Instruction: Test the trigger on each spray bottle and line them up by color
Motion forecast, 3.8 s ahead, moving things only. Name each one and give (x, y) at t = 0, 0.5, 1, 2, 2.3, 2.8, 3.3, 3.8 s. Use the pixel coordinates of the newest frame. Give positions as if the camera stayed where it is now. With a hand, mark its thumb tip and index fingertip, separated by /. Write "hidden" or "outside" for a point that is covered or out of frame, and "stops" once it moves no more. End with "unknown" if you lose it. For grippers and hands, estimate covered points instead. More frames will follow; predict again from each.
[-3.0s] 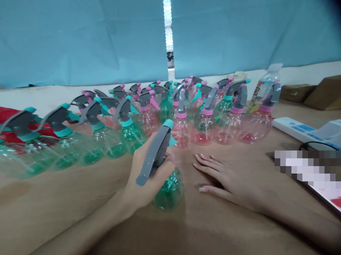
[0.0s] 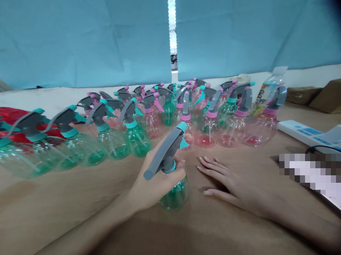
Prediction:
green spray bottle with teal collar: (171, 173) (171, 173) (171, 175) (164, 159) (161, 139) (159, 131) (159, 126) (159, 126)
left hand: (183, 164)/(190, 143) (182, 163)/(188, 148) (178, 161)/(181, 154) (162, 172)/(150, 140) (148, 183)/(151, 167) (165, 190)/(171, 175) (178, 180)/(181, 170) (182, 165)/(185, 161)
right hand: (207, 193)/(198, 166) (207, 193)/(197, 166) (206, 193)/(197, 166) (161, 173)/(168, 152) (156, 152)/(166, 135) (155, 141)/(164, 128) (186, 136)/(189, 128) (178, 129)/(188, 120)

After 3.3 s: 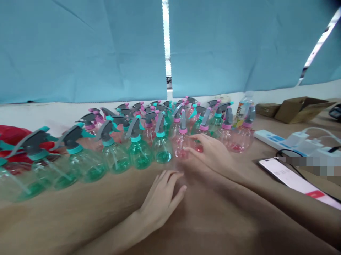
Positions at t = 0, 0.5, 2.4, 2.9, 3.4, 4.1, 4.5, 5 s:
pink spray bottle with pink collar: (182, 137) (182, 138) (185, 179) (184, 178) (184, 176) (183, 173) stops
left hand: (182, 187)/(183, 178) (186, 172)/(187, 169) (188, 167)/(193, 165) unknown
right hand: (187, 147)/(188, 140) (178, 141)/(185, 132) (208, 198)/(197, 171) (208, 194)/(198, 172) (208, 193)/(198, 173) unknown

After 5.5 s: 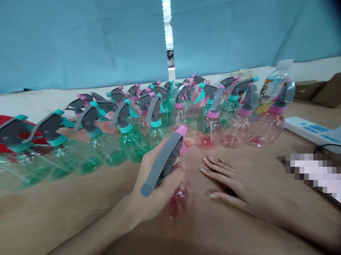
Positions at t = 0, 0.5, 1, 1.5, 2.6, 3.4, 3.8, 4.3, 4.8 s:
left hand: (182, 163)/(188, 153) (190, 166)/(191, 142) (185, 164)/(192, 143) (185, 163)/(193, 140) (187, 157)/(186, 154) (185, 157)/(182, 163) (184, 158)/(182, 159) unknown

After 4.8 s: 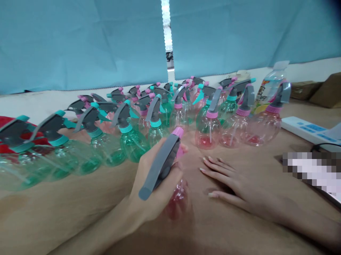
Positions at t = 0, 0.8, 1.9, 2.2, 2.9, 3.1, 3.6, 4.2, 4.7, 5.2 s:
pink spray bottle with pink collar: (173, 181) (174, 179) (175, 179) (175, 179) (180, 182) (182, 183) (199, 177) (186, 139) (186, 130) (184, 127)
left hand: (180, 163)/(182, 162) (179, 164)/(186, 153) (181, 159)/(184, 164) (183, 157)/(184, 161) unknown
right hand: (211, 194)/(201, 169) (211, 195)/(201, 169) (211, 195)/(201, 169) (211, 195)/(201, 169) (212, 195)/(201, 169) (212, 197)/(201, 168) (197, 208)/(197, 164) (184, 153)/(191, 137) (184, 144)/(192, 133) (183, 137)/(188, 127)

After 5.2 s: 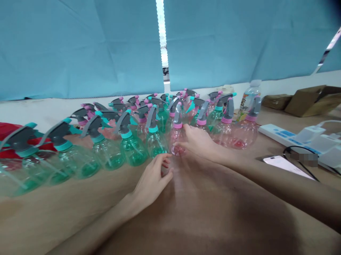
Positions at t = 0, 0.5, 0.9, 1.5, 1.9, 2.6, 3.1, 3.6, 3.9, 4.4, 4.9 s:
pink spray bottle with pink collar: (201, 127) (201, 127) (201, 129) (207, 145) (203, 171) (173, 177) (173, 175) (173, 176) (173, 173) stops
left hand: (170, 169)/(171, 159) (180, 165)/(183, 159) (197, 165)/(200, 161) (205, 152)/(199, 143) (216, 155)/(208, 137) (176, 161)/(178, 158) (178, 161)/(181, 155) (176, 163)/(178, 164) (177, 162)/(175, 160) (179, 160)/(180, 153) (179, 160)/(175, 160)
right hand: (178, 142)/(182, 133) (206, 138)/(209, 130) (195, 133)/(203, 122) (205, 152)/(209, 144) (193, 189)/(198, 165) (200, 189)/(192, 168) (200, 198)/(192, 168) (201, 197)/(193, 168) (201, 196)/(193, 168) stops

